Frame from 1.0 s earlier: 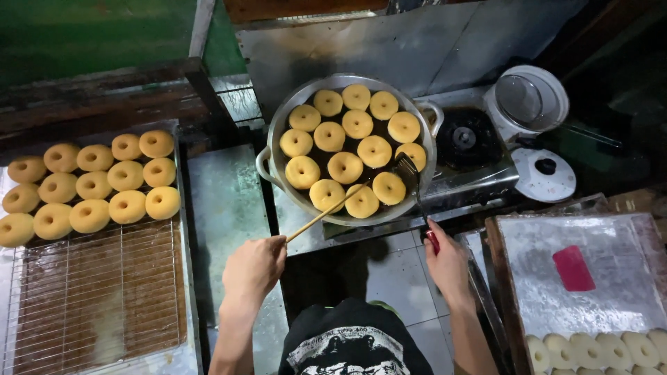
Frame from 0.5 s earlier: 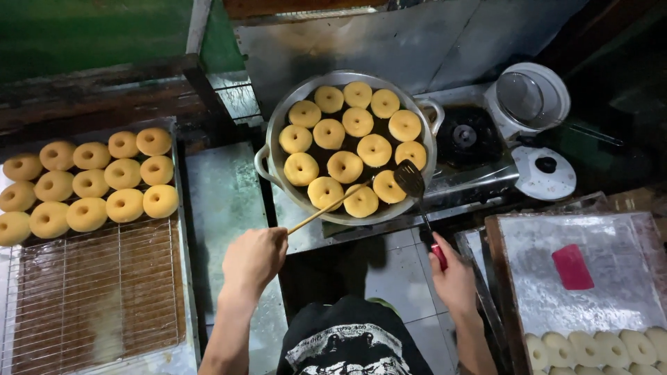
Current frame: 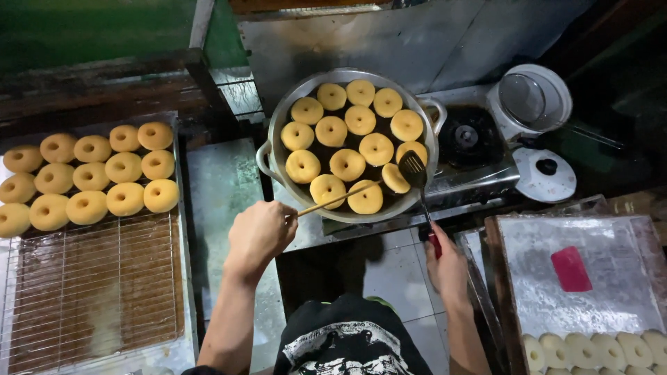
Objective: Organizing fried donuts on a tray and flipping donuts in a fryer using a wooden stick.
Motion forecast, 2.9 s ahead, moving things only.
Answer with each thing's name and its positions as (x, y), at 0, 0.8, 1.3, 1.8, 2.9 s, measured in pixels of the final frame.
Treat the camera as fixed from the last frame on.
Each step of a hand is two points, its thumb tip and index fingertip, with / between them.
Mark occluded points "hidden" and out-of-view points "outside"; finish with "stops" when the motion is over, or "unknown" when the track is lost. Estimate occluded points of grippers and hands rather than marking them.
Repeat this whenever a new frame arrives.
wooden stick: (336, 200) (321, 202) (351, 188) (356, 184) (373, 180)
black slotted spatula with red handle: (424, 203) (434, 199) (441, 183) (441, 185) (443, 208)
left hand: (290, 222)/(291, 230) (274, 229)/(270, 245) (309, 211)/(308, 222) (320, 202)/(318, 210) (329, 216)/(331, 219)
right hand: (429, 248)/(432, 227) (435, 242)/(439, 223) (441, 223)/(447, 204) (440, 222)/(446, 203) (448, 216)/(444, 202)

